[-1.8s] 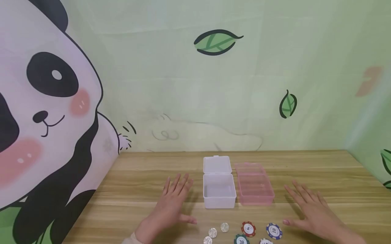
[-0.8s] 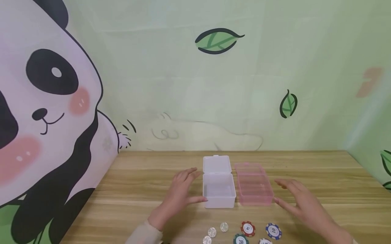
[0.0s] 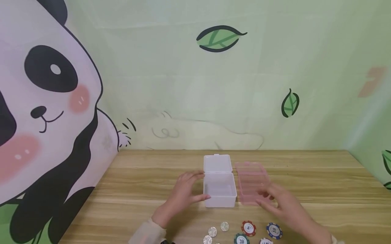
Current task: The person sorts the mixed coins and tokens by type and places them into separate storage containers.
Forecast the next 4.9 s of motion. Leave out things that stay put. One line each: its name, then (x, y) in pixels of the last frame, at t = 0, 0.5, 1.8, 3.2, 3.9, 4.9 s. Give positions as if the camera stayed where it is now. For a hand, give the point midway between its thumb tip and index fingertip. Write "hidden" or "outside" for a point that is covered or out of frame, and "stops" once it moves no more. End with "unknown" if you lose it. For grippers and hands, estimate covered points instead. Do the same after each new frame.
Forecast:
silver coin: (225, 226) (225, 226) (225, 226) (222, 226) (222, 226) (223, 201)
right hand: (248, 191) (241, 199) (220, 218) (218, 218) (217, 217) (219, 194)

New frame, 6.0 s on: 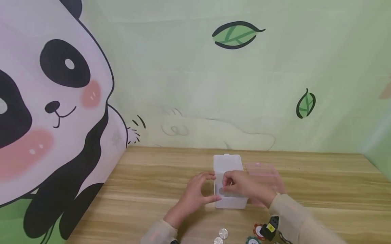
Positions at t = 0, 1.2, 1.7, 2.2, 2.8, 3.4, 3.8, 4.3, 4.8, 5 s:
right hand: (219, 184) (220, 187) (220, 181) (225, 185) (224, 215) (224, 232) (223, 238) stops

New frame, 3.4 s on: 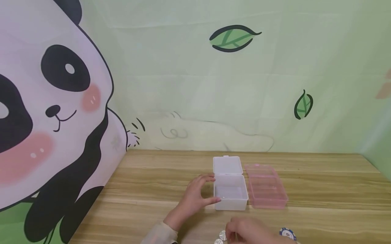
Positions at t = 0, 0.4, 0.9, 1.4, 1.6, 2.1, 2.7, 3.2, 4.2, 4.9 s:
silver coin: hidden hidden hidden hidden hidden hidden hidden (232, 226) (230, 191) (224, 190)
right hand: (224, 233) (223, 239) (223, 242) (223, 240) (223, 240) (223, 241) (225, 230) (227, 216) (227, 184) (221, 183)

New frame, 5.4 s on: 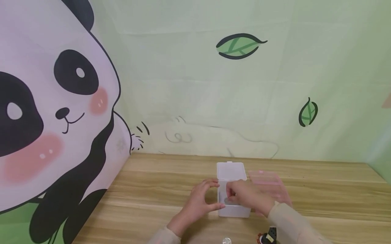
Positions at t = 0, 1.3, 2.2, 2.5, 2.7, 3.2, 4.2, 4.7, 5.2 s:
right hand: (225, 192) (226, 192) (227, 188) (226, 191) (227, 193) (225, 206) (222, 227) (221, 231) (223, 232)

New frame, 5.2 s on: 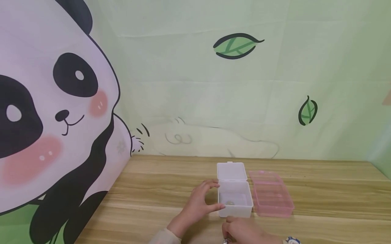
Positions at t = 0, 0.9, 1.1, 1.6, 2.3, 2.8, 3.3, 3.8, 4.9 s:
silver coin: (226, 241) (226, 241) (226, 241) (227, 241) (228, 236) (231, 221) (233, 207) (233, 198) (233, 201)
right hand: (223, 233) (223, 230) (224, 231) (223, 231) (223, 225) (225, 212) (227, 199) (228, 191) (227, 193)

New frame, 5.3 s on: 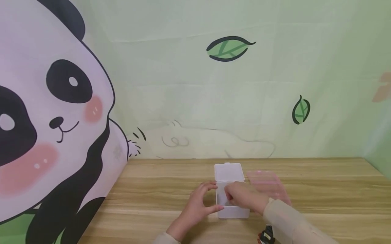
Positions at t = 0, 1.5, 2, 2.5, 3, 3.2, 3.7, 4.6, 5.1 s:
right hand: (227, 195) (225, 189) (225, 190) (225, 201) (223, 211) (222, 218) (218, 230) (217, 240) (219, 240)

